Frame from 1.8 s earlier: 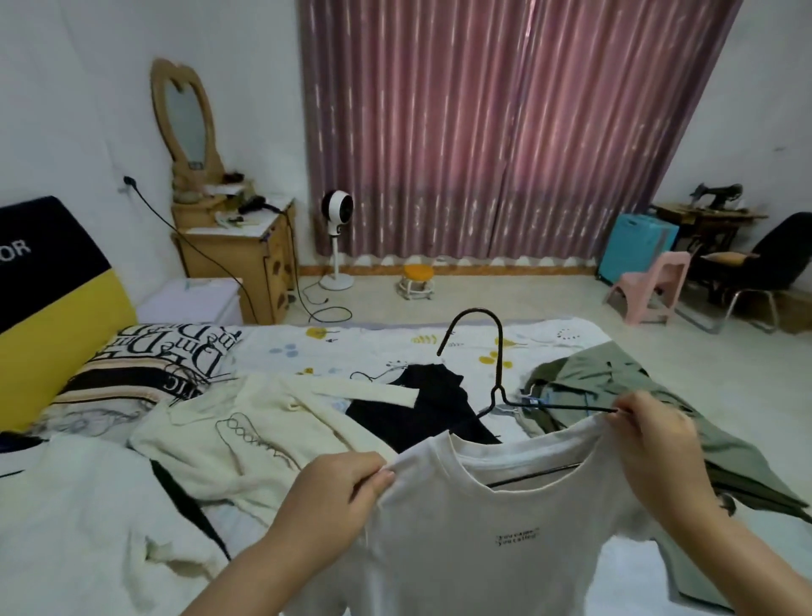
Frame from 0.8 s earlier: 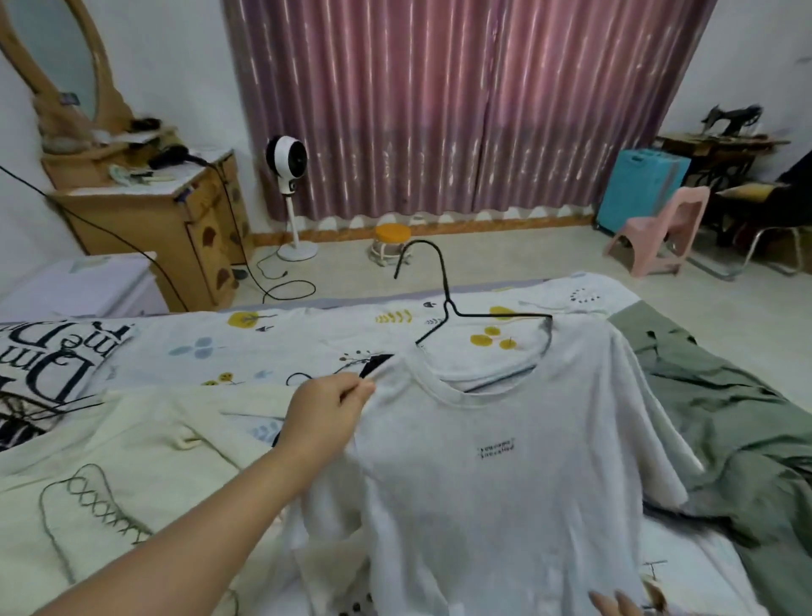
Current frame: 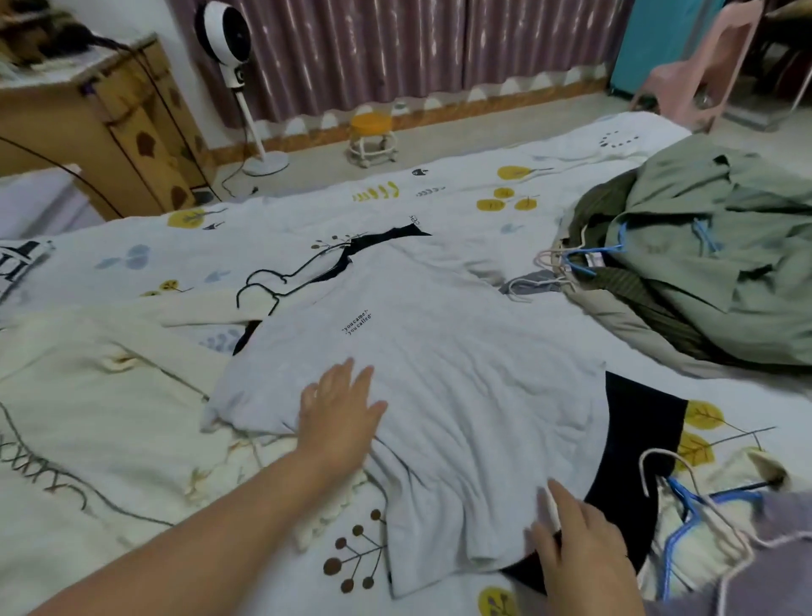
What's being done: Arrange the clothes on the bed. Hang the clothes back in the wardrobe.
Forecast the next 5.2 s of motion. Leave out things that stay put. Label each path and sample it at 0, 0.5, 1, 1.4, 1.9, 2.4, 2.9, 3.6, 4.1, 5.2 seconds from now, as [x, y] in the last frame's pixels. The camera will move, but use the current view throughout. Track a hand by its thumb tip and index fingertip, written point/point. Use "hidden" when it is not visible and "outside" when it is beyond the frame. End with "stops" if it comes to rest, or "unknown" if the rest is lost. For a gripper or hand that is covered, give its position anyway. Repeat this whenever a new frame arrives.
left hand: [381, 386]/[367, 353] [490, 594]/[467, 528] outside unknown
right hand: [527, 515]/[537, 479] [577, 529]/[558, 465] outside unknown

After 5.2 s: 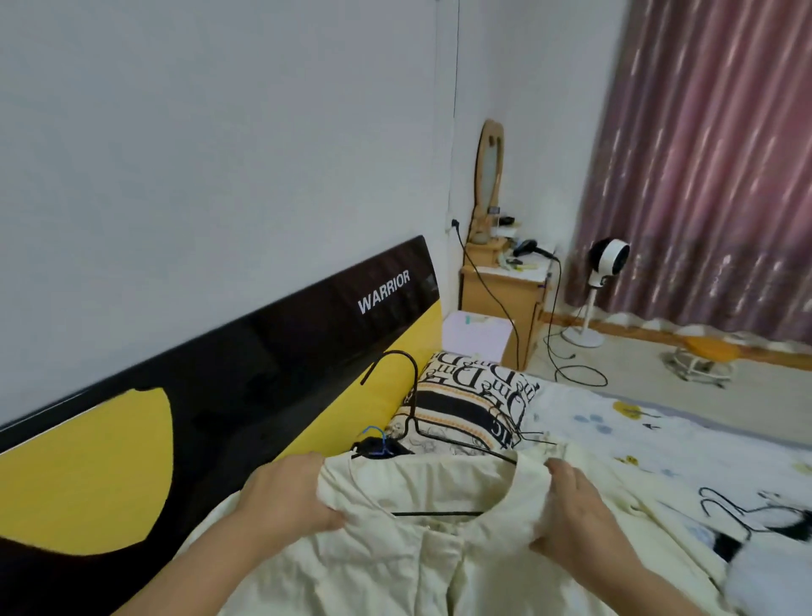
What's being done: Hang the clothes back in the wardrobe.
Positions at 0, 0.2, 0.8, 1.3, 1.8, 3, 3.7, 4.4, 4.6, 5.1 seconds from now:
cream padded jacket on black hanger: [425, 565] [449, 599] outside hidden hidden hidden hidden hidden hidden hidden
left hand: [351, 504]/[318, 482] [348, 528]/[306, 506] unknown
right hand: [523, 535]/[538, 460] [572, 553]/[578, 479] outside unknown

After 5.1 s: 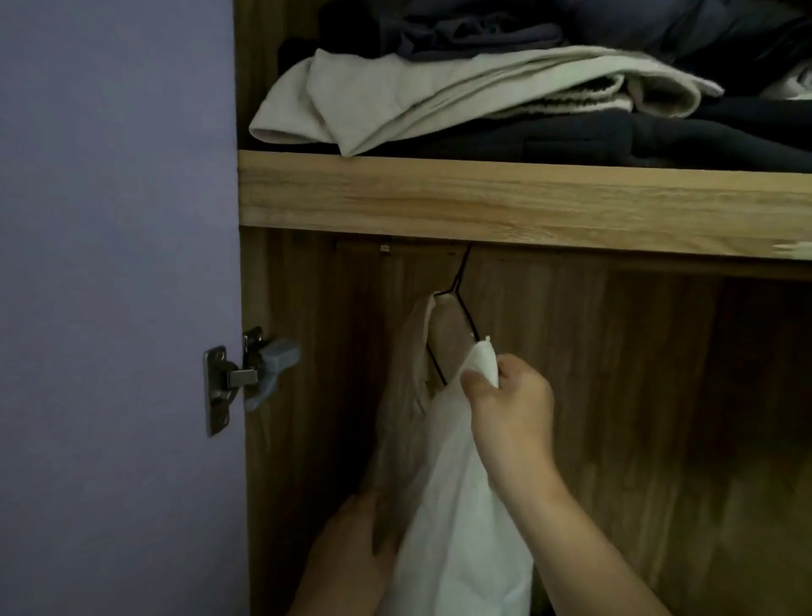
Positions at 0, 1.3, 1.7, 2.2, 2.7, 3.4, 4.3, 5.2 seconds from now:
cream padded jacket on black hanger: [444, 495] [431, 568] [413, 568] [413, 568] hidden hidden hidden hidden
left hand: [398, 506]/[389, 464] [440, 584]/[437, 552] outside unknown
right hand: [467, 366]/[463, 383] [514, 575]/[503, 547] outside unknown

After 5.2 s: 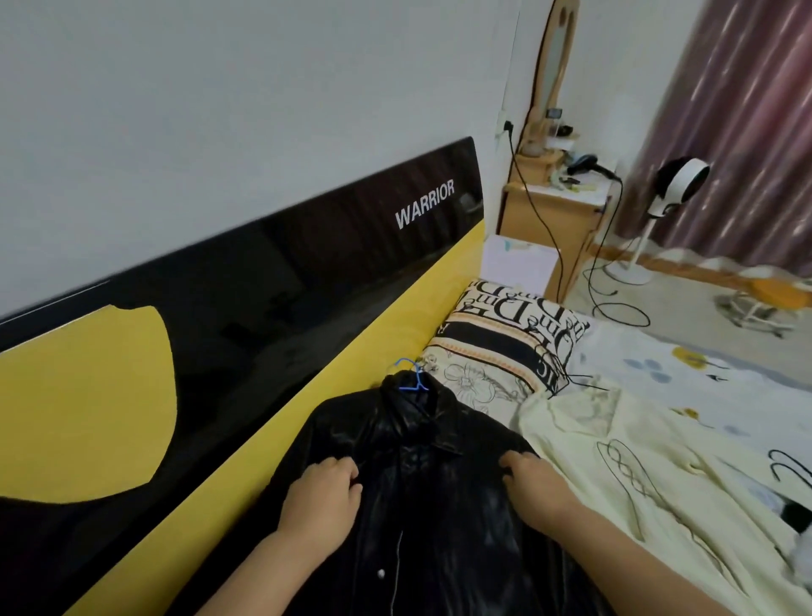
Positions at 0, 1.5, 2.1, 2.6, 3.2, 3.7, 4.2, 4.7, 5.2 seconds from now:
black leather jacket on blue hanger: [419, 533] [437, 509] outside hidden hidden hidden hidden hidden hidden
left hand: [363, 472]/[364, 459] [382, 417]/[372, 409] [253, 603]/[251, 583] unknown
right hand: [504, 470]/[501, 458] [519, 431]/[542, 441] [739, 613]/outside unknown

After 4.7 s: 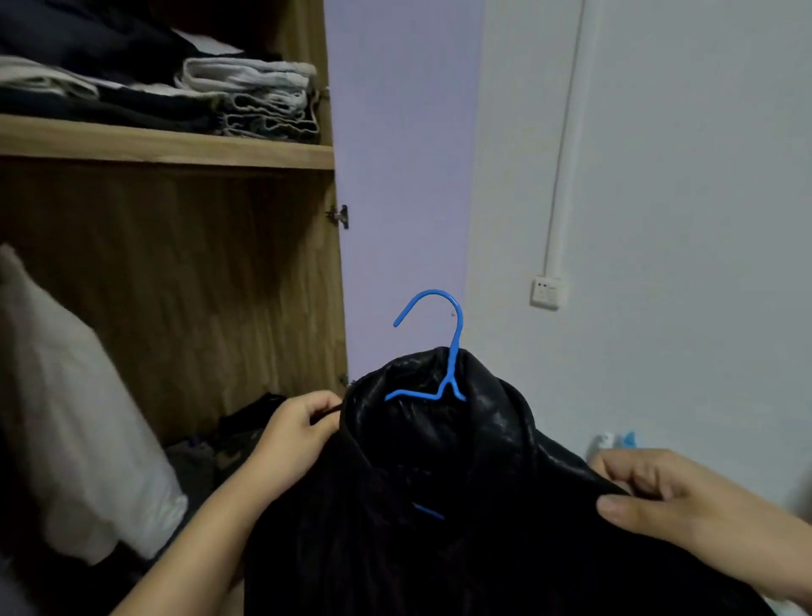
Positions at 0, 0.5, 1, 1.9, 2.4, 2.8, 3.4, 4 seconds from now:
black leather jacket on blue hanger: [444, 540] [379, 438] [288, 374] [140, 303] [107, 306] [107, 315] [122, 337] [122, 337]
left hand: [346, 417]/[348, 430] [276, 388]/[289, 370] [180, 383]/[177, 378] [64, 335]/[50, 324] [21, 334]/[3, 326] [37, 330]/[23, 322] [94, 337]/[86, 324] [210, 355]/[209, 344]
right hand: [593, 514]/[609, 519] [440, 392]/[442, 396] [321, 361]/[320, 361] [117, 249]/[118, 259] [56, 224]/[50, 222] [67, 235]/[66, 236] [121, 301]/[118, 288] [236, 348]/[232, 342]

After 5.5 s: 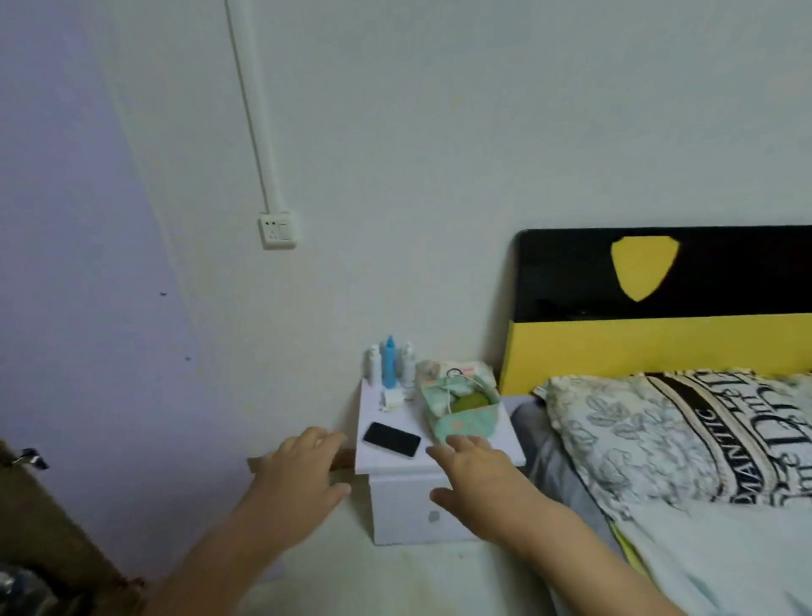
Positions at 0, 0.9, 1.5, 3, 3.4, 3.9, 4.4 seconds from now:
left hand: [362, 473]/[355, 428] outside outside unknown
right hand: [426, 481]/[426, 439] outside outside unknown

